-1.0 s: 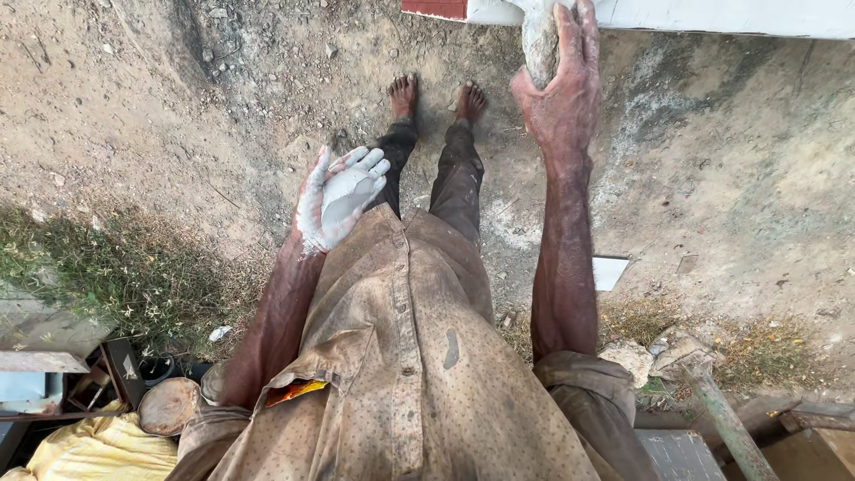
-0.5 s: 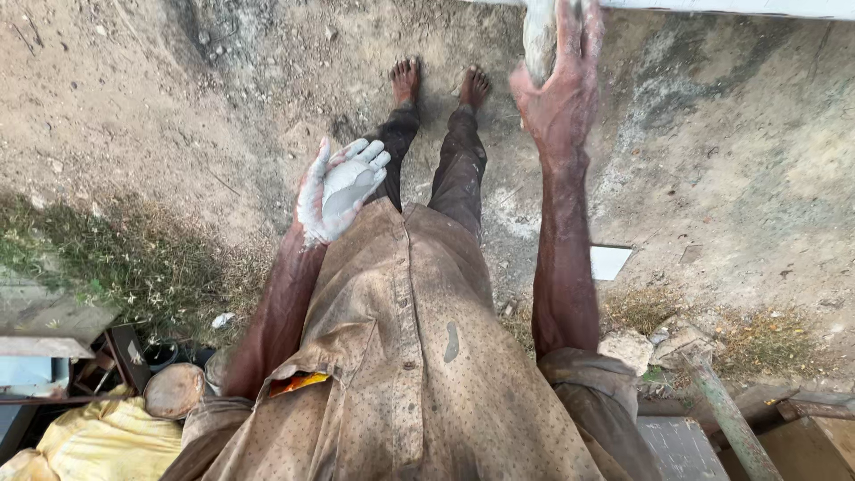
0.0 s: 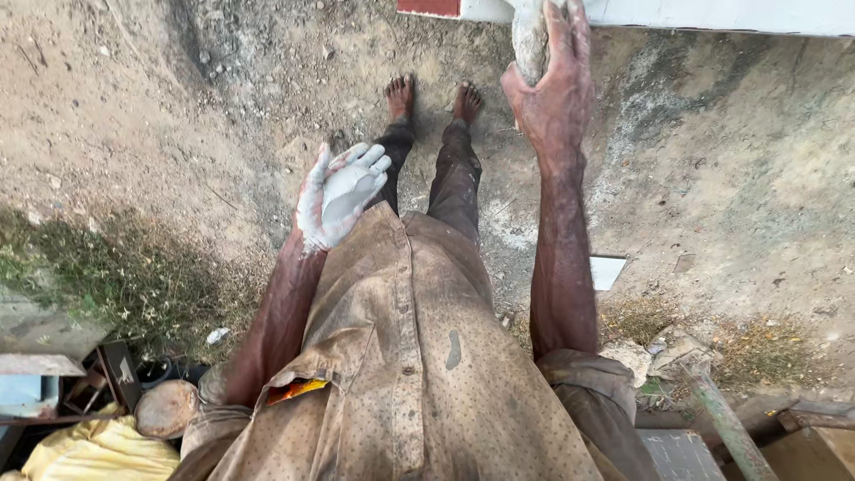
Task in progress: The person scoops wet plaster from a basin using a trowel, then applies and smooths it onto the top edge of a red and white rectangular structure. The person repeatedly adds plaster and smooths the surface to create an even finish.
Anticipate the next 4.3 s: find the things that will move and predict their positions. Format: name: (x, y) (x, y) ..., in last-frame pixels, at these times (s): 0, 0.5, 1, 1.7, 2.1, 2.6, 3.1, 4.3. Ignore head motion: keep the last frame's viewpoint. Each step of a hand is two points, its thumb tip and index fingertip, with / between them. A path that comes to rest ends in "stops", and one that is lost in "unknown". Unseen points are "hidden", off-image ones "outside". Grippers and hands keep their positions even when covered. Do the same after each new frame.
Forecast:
plaster-coated wide scraper trowel: (529, 21) (529, 56) (456, 136) (537, 94) (560, 164) (519, 95) (477, 31) (412, 78)
lump of grey-white plaster: (345, 194) (347, 194) (433, 122) (419, 58) outside outside outside outside
left hand: (320, 146)/(364, 144) (324, 144)/(371, 142) (405, 59)/(467, 59) outside outside outside outside outside
right hand: (522, 68)/outside (522, 125)/(543, 71) (452, 205)/(475, 149) (544, 154)/(519, 97) (559, 204)/(558, 167) (474, 129)/(527, 112) (420, 24)/(479, 55) (363, 86)/(415, 97)

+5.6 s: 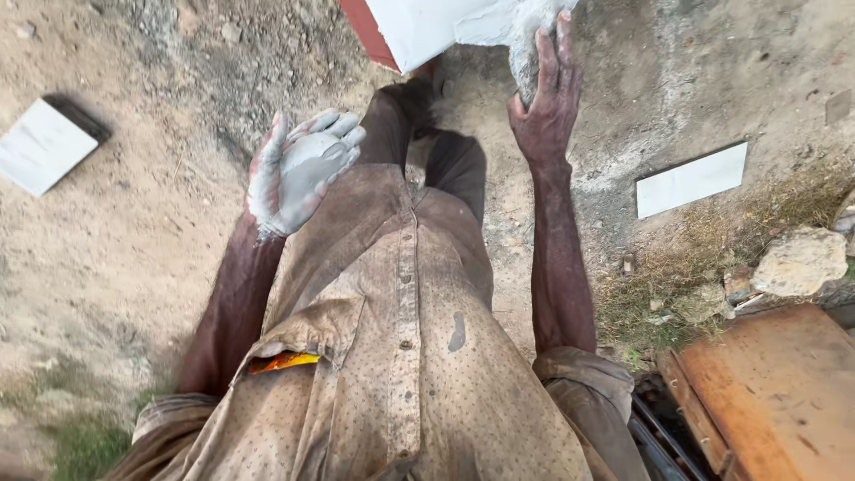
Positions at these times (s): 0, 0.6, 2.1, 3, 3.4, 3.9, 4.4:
plaster-coated wide scraper trowel: (529, 32) (535, 14) (555, 40) (494, 1) (519, 75) (592, 89) (503, 103)
lump of grey-white plaster: (311, 167) (363, 177) (395, 177) (390, 193) (396, 191) (438, 123) (337, 10)
left hand: (269, 113)/(333, 109) (324, 133)/(380, 122) (356, 136)/(413, 120) (351, 154)/(403, 136) (356, 153)/(407, 135) (369, 76)/(461, 47) outside
right hand: (516, 74)/(544, 15) (548, 80)/(559, 7) (561, 100)/(570, 29) (513, 74)/outside (535, 121)/(530, 69) (591, 167)/(556, 132) (496, 175)/(521, 66)

